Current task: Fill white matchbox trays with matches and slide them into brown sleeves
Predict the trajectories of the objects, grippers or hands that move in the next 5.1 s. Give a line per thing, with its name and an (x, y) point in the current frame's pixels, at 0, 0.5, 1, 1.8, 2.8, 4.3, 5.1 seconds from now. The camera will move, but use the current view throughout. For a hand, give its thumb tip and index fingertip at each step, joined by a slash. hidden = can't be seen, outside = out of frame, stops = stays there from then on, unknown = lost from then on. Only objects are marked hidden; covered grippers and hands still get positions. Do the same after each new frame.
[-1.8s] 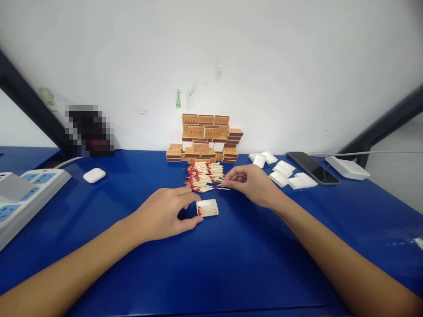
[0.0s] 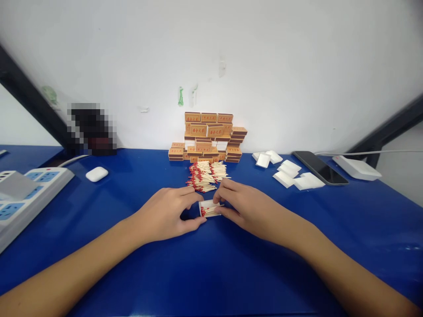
red-tipped match: hidden hidden hidden hidden (213, 186) (209, 208) (209, 208)
right hand: (218, 206)/(218, 207) (214, 208)/(216, 210) (226, 207)/(227, 213) (217, 206)/(218, 211) (219, 195)/(217, 196) (216, 208)/(219, 212) (215, 208)/(217, 212)

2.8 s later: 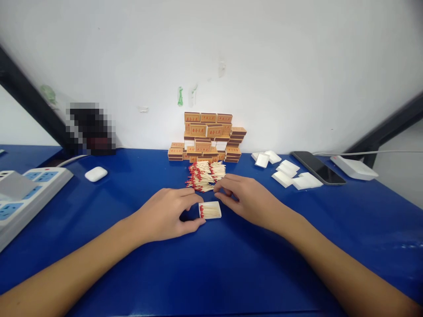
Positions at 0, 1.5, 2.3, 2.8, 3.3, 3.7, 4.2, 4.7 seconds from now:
red-tipped match: (213, 186) (209, 207) (208, 207) hidden hidden hidden hidden hidden
red-tipped match: hidden hidden hidden hidden hidden (215, 198) (214, 197) (207, 207)
right hand: (218, 194)/(216, 195) (216, 207)/(218, 211) (214, 207)/(216, 211) (211, 207)/(212, 212) (215, 202)/(215, 207) (222, 195)/(220, 197) (218, 194)/(221, 199) (211, 207)/(213, 211)

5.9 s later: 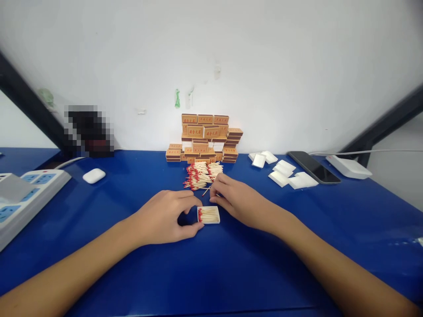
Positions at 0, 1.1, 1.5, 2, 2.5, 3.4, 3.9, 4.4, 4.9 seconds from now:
red-tipped match: (206, 192) (206, 192) (206, 192) (206, 192) (206, 192) (205, 206) (204, 206) (201, 207) (201, 209)
right hand: (214, 195)/(215, 200) (221, 192)/(224, 195) (222, 192)/(223, 197) (212, 198)/(212, 202) (212, 191)/(212, 194) (212, 206)/(214, 210) (212, 207)/(215, 209) (209, 206)/(212, 209) (206, 209)/(209, 211)

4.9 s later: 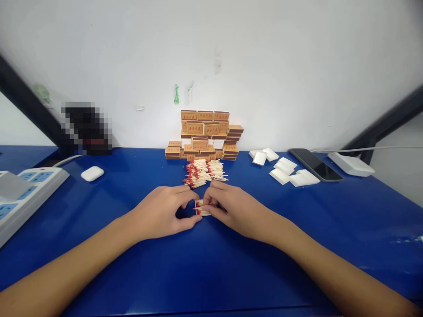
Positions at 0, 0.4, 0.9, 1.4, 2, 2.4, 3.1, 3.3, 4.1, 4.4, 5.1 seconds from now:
red-tipped match: hidden hidden hidden hidden hidden hidden hidden (205, 178) (205, 204) (204, 205) hidden
right hand: (205, 207)/(208, 209) (211, 205)/(215, 209) (207, 205)/(212, 210) (208, 205)/(212, 209) (212, 204)/(208, 211) (212, 203)/(207, 210) (208, 180)/(207, 178) (208, 177)/(210, 180) (214, 205)/(211, 208) (213, 207)/(210, 211) (209, 180)/(207, 180)

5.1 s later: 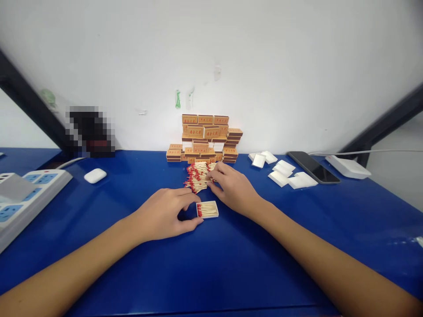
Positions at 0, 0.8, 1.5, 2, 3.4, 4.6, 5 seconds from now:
red-tipped match: (208, 179) (210, 188) (206, 208) (206, 207) hidden hidden hidden
right hand: (210, 182)/(208, 182) (218, 190)/(217, 192) (210, 210)/(214, 213) (215, 208)/(220, 210) (210, 192)/(209, 189) (214, 180)/(214, 182) (211, 187)/(212, 188)

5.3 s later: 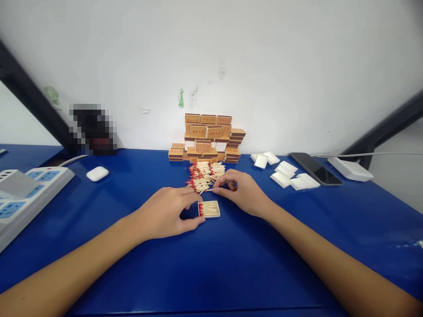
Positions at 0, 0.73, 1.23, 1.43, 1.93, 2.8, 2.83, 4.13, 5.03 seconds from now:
red-tipped match: (210, 190) (208, 207) hidden hidden hidden hidden hidden hidden hidden
red-tipped match: hidden hidden hidden hidden hidden (211, 189) (212, 189) (210, 208) (207, 208)
right hand: (214, 189)/(214, 188) (212, 203)/(216, 208) (215, 203)/(213, 207) (216, 201)/(212, 205) (207, 188)/(208, 189) (217, 188)/(220, 195) (218, 188)/(221, 195) (217, 207)/(220, 212) (212, 207)/(210, 209)

